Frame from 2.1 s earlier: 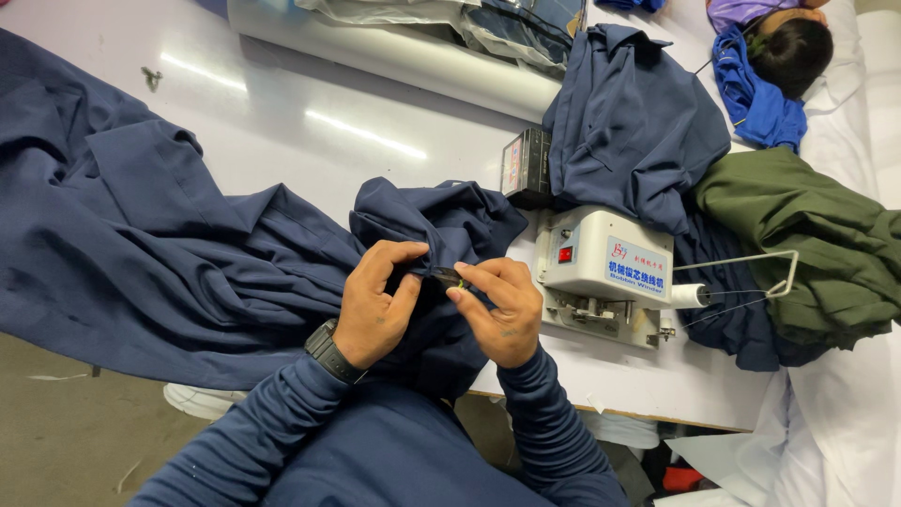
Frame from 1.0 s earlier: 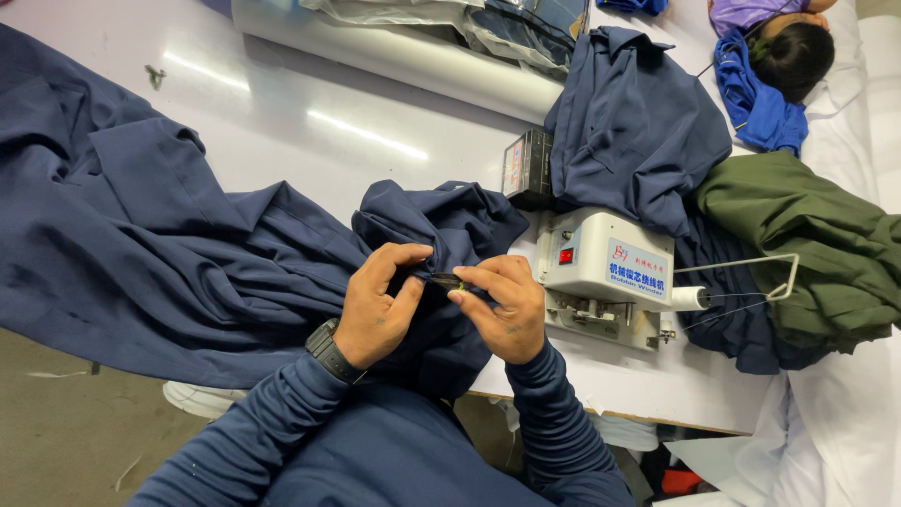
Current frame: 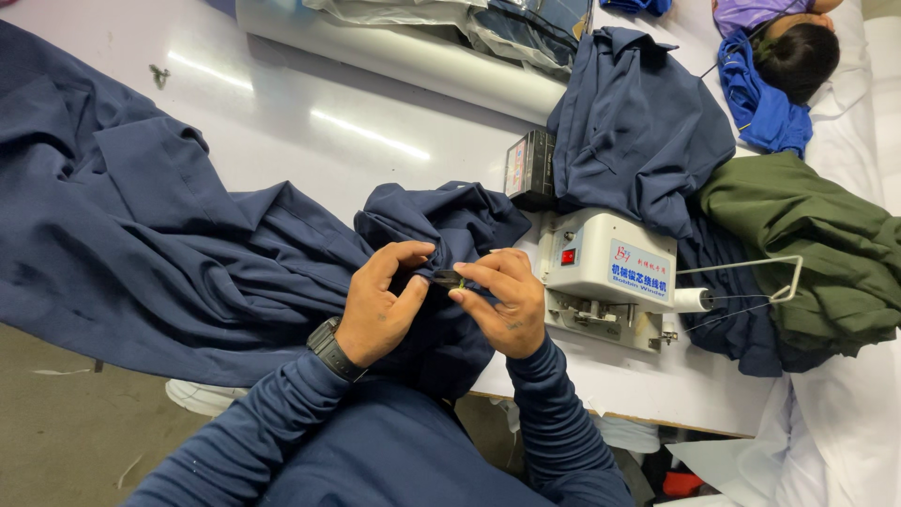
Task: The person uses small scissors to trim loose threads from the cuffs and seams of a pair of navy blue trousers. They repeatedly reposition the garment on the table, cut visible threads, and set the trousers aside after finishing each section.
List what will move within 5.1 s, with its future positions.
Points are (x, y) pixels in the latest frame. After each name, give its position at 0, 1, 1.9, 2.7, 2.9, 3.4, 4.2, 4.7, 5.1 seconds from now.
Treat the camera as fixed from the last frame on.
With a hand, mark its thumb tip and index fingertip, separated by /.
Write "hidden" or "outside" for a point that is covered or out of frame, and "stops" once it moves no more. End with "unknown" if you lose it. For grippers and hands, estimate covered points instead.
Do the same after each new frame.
small black and yellow thread scissors: (458, 280) (458, 282) (479, 226) (485, 283) (484, 281) (441, 310) (466, 283) (456, 276) (451, 272)
left hand: (422, 278)/(427, 247) (423, 272)/(430, 250) (428, 279)/(430, 266) (416, 275)/(412, 264) (415, 275)/(412, 267) (406, 270)/(404, 260) (419, 267)/(425, 252) stops
right hand: (452, 293)/(461, 265) (456, 294)/(462, 265) (466, 236)/(458, 232) (470, 291)/(465, 274) (463, 278)/(465, 266) (426, 323)/(427, 290) (451, 291)/(467, 264) (446, 280)/(468, 261) (446, 277)/(464, 265)

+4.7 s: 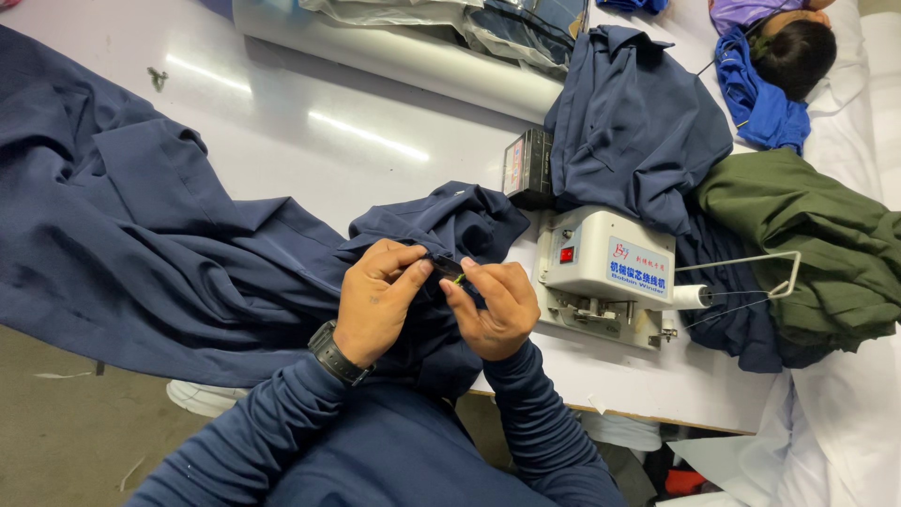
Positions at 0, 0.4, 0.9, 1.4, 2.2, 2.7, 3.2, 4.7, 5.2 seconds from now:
small black and yellow thread scissors: (455, 275) (450, 271) (448, 267) (455, 273) (459, 269) (484, 264) (469, 272) (462, 275) (461, 276)
left hand: (425, 265)/(428, 252) (427, 263)/(429, 249) (428, 261)/(429, 247) (426, 262)/(429, 248) (433, 272)/(440, 259) (431, 265)/(431, 256) (438, 274)/(442, 270) (440, 279)/(447, 279) (440, 278)/(447, 278)
right hand: (445, 279)/(467, 260) (445, 276)/(463, 264) (447, 275)/(462, 263) (446, 281)/(468, 263) (440, 266)/(448, 259) (470, 277)/(476, 248) (465, 285)/(466, 254) (460, 287)/(462, 262) (458, 289)/(459, 264)

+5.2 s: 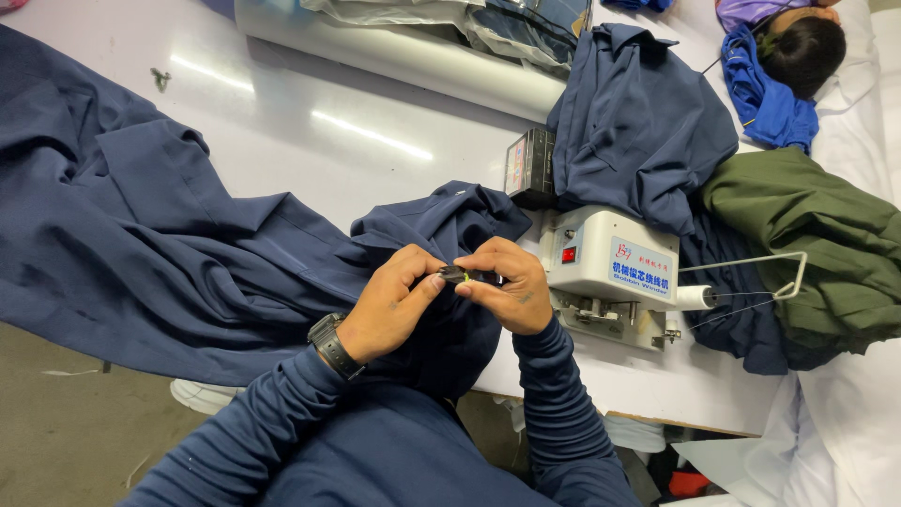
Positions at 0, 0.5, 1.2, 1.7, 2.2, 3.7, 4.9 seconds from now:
small black and yellow thread scissors: (462, 276) (503, 262) (538, 312) (442, 310) (508, 219) (467, 244) (435, 281)
navy blue trousers: (439, 284) (441, 284) (446, 292) (406, 291) (422, 293) (386, 270) (389, 266)
left hand: (441, 278)/(448, 278) (443, 284)/(442, 268) (414, 313)/(419, 280) (354, 360)/(380, 335) (377, 362)/(349, 359) (261, 143)/(247, 128) (360, 286)/(360, 268)
right hand: (459, 289)/(461, 264) (480, 284)/(475, 247) (521, 303)/(518, 310) (413, 325)/(435, 278) (489, 213)/(489, 232) (452, 231)/(450, 224) (411, 283)/(413, 278)

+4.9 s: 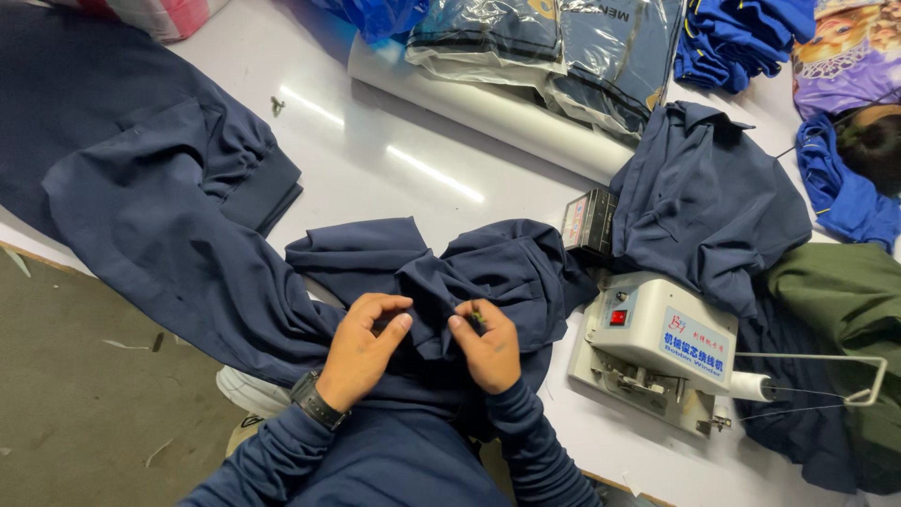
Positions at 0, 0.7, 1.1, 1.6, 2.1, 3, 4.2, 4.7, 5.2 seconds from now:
small black and yellow thread scissors: (477, 320) (521, 304) (532, 313) (533, 315) (534, 314) (505, 359) (534, 326) (529, 332) (497, 363)
navy blue trousers: (436, 299) (447, 306) (445, 307) (439, 307) (441, 304) (437, 309) (452, 313) stops
left hand: (408, 313)/(410, 295) (435, 345)/(431, 328) (422, 365)/(393, 350) (366, 318)/(397, 302) (358, 300)/(384, 277) (360, 299)/(338, 256) (438, 333)/(447, 292) (446, 364)/(454, 350) (455, 373)/(458, 356)
right hand: (454, 318)/(456, 313) (500, 316)/(503, 301) (509, 320)/(513, 306) (520, 325)/(522, 307) (520, 318)/(521, 300) (486, 347)/(493, 343) (521, 328)/(511, 337) (523, 338)/(525, 300) (478, 368)/(504, 339)

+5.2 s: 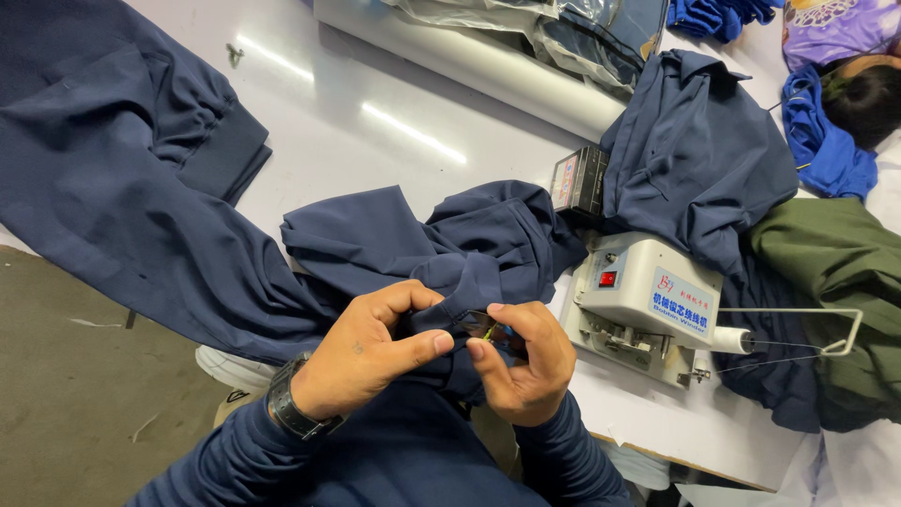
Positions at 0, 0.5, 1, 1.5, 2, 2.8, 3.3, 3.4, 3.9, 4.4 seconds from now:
small black and yellow thread scissors: (490, 331) (490, 326) (487, 322) (483, 317) (482, 315) (487, 320) (475, 314) (478, 315) (514, 305) (586, 286)
navy blue trousers: (443, 277) (443, 275) (442, 274) (440, 271) (441, 271) (442, 271) (440, 271) (440, 272) (445, 273) (419, 301)
left hand: (447, 343)/(450, 325) (447, 337)/(449, 321) (439, 315)/(445, 311) (436, 306)/(442, 307) (434, 304)/(444, 306) (437, 301)/(445, 309) (442, 299)/(449, 313) (442, 300)/(452, 314) (448, 306)/(456, 296) (379, 399)/(349, 237)
right hand: (470, 337)/(497, 307) (474, 332)/(498, 305) (472, 328)/(494, 303) (469, 322)/(486, 298) (466, 320)/(488, 296) (472, 325)/(496, 301) (465, 317)/(485, 301) (464, 318)/(486, 301) (501, 308)/(518, 285) (574, 294)/(569, 261)

